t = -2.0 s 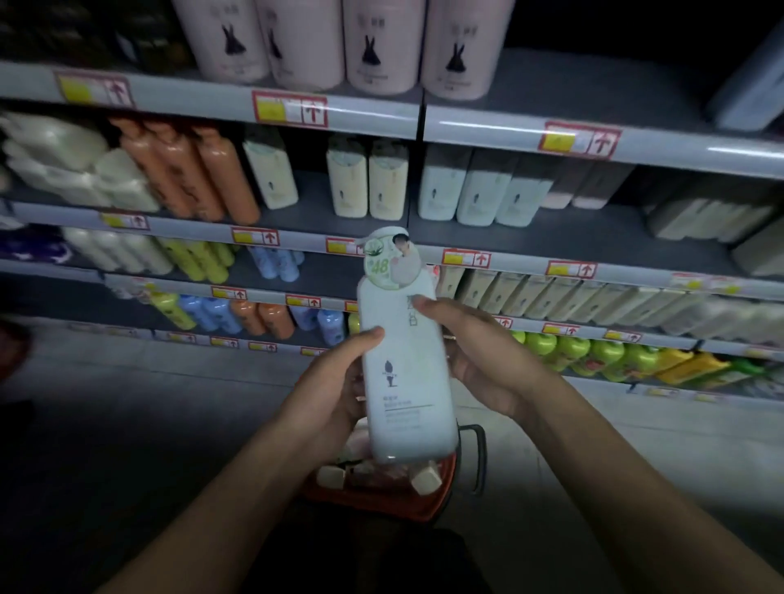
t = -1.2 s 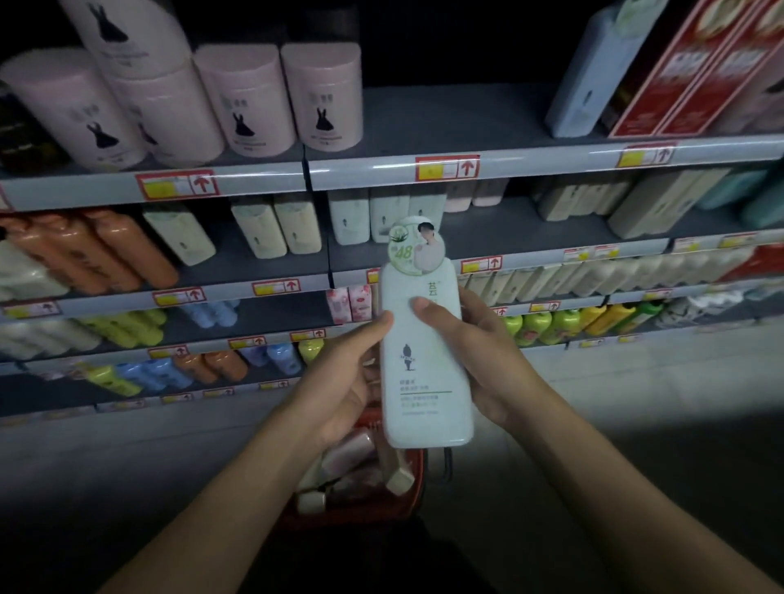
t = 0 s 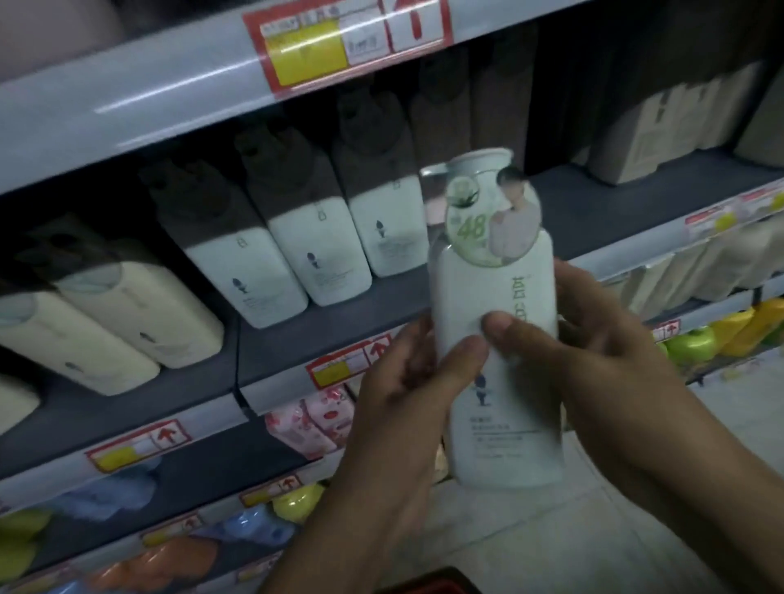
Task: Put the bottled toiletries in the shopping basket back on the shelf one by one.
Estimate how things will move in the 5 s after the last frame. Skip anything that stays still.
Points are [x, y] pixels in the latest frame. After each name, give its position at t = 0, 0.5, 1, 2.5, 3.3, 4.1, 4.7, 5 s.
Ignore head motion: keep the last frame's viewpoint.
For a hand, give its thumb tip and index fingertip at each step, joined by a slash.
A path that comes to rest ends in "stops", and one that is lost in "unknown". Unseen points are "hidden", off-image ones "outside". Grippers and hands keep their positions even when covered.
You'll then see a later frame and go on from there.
pale blue-green pump bottle: [496, 337] [496, 167] [479, 155] [445, 181] stops
left hand: [484, 347]/[470, 309] [479, 181]/[462, 158] [453, 196]/[438, 166] [283, 361]/[289, 354] outside outside outside outside
right hand: [496, 323]/[499, 265] [498, 160]/[496, 131] [485, 163]/[487, 131] [496, 161]/[539, 157] outside outside outside outside

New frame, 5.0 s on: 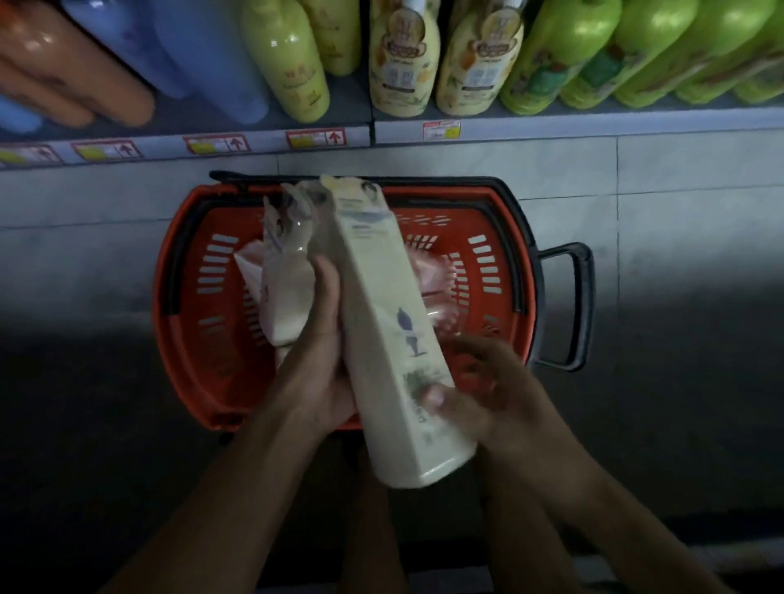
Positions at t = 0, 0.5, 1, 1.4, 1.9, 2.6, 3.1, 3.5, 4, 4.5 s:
tall cream rectangular bottle: [390, 337] [407, 317] [400, 291] hidden hidden hidden hidden hidden hidden hidden
left hand: [323, 263]/[400, 264] [403, 259]/[431, 273] [395, 181]/[432, 224] unknown
right hand: [424, 398]/[433, 346] [390, 416]/[388, 358] [378, 425]/[384, 358] unknown

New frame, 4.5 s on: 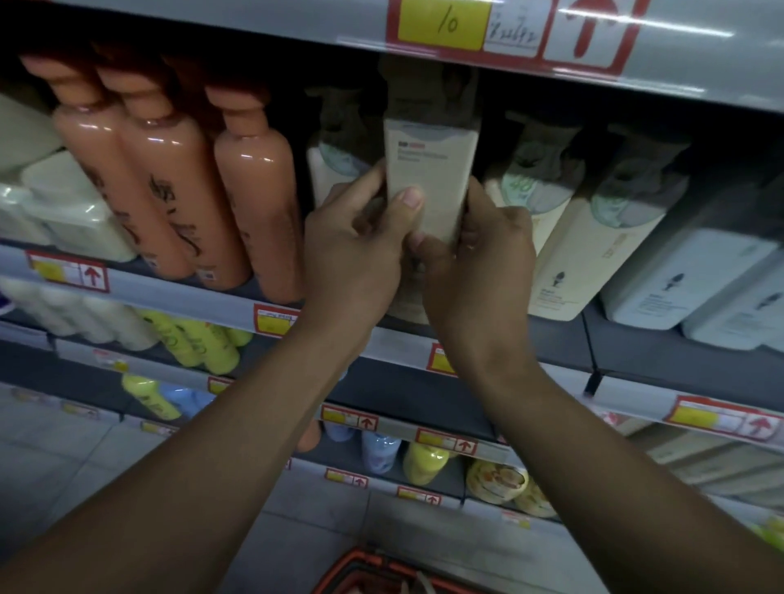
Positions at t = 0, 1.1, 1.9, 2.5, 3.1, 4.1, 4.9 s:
tall cream rectangular bottle: [426, 196] [436, 184] hidden hidden hidden [444, 230] [444, 230]
left hand: [405, 194]/[402, 161] [422, 277]/[404, 251] outside outside outside unknown
right hand: [426, 235]/[444, 185] [437, 295]/[428, 286] outside outside outside unknown

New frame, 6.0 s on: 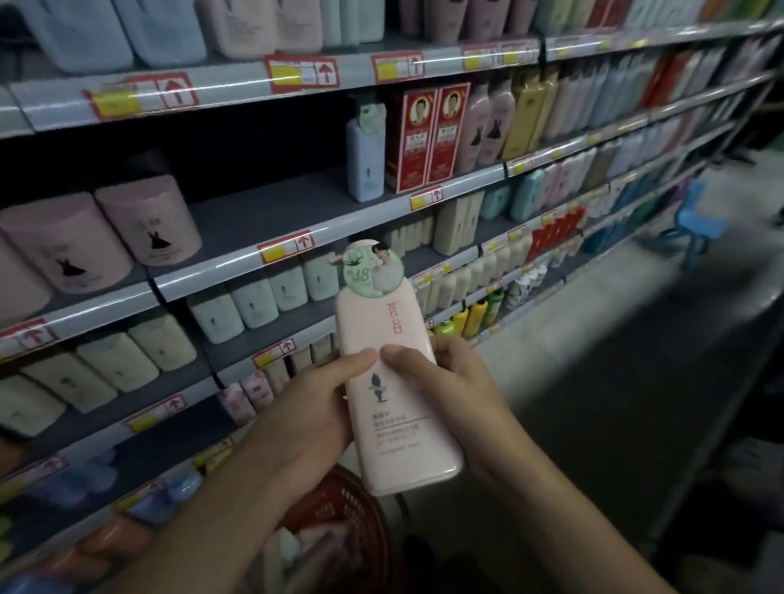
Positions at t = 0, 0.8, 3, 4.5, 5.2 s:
pink pump bottle with round tag: [394, 374] [474, 325] [402, 332] [357, 247] [346, 244]
left hand: [372, 357]/[393, 345] [449, 315]/[453, 312] [396, 337]/[386, 330] [357, 279]/[344, 260] [366, 282]/[348, 268]
right hand: [382, 352]/[407, 355] [463, 312]/[472, 316] [400, 344]/[398, 328] [359, 257]/[358, 248] [350, 264]/[353, 247]

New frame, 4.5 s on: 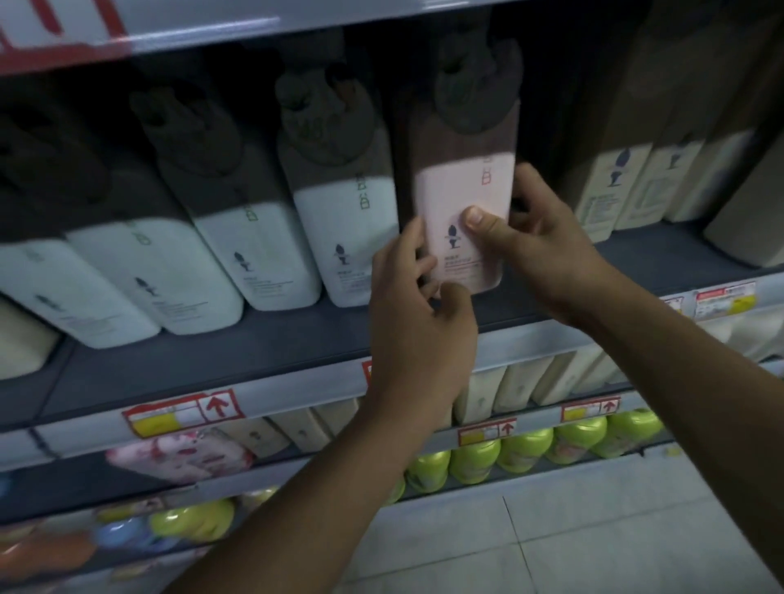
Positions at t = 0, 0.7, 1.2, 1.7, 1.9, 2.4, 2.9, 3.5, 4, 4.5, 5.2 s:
pink pump bottle with round tag: [463, 178] [440, 171] hidden hidden hidden hidden hidden [438, 178] stops
pink pump bottle with round tag: hidden hidden hidden outside outside outside outside outside outside [588, 214] [557, 176]
left hand: [438, 276]/[416, 210] [470, 291]/[431, 240] [289, 472]/[296, 444] outside outside outside outside outside [452, 546]/[423, 420] [532, 216]/[499, 145] [515, 287]/[486, 213]
right hand: [467, 212]/[474, 187] [443, 230]/[466, 188] [365, 567]/[366, 531] outside outside outside outside outside outside/[478, 540] [563, 280]/[565, 218] [529, 254]/[579, 216]

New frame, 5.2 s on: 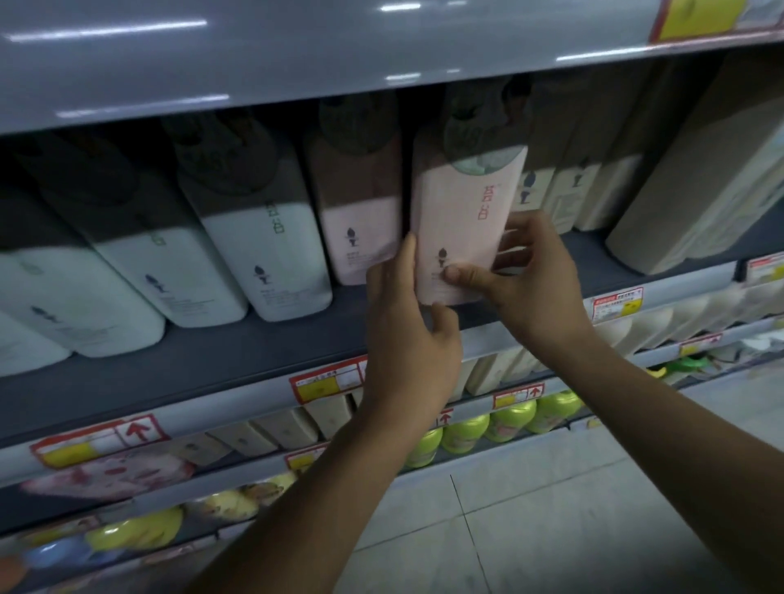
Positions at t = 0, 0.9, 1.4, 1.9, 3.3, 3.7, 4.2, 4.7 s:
pink pump bottle with round tag: [466, 202] [455, 188] [418, 248] [418, 248] [418, 248] [418, 248] [418, 248] hidden
pink pump bottle with round tag: outside outside outside outside outside outside [433, 441] [421, 264]
left hand: [432, 304]/[406, 233] [447, 299]/[413, 224] [395, 303]/[380, 265] outside outside outside [386, 543]/[349, 474] [391, 329]/[356, 264]
right hand: [447, 271]/[491, 235] [464, 247]/[460, 249] [434, 281]/[426, 282] outside outside outside [408, 543]/[413, 462] [414, 303]/[425, 263]

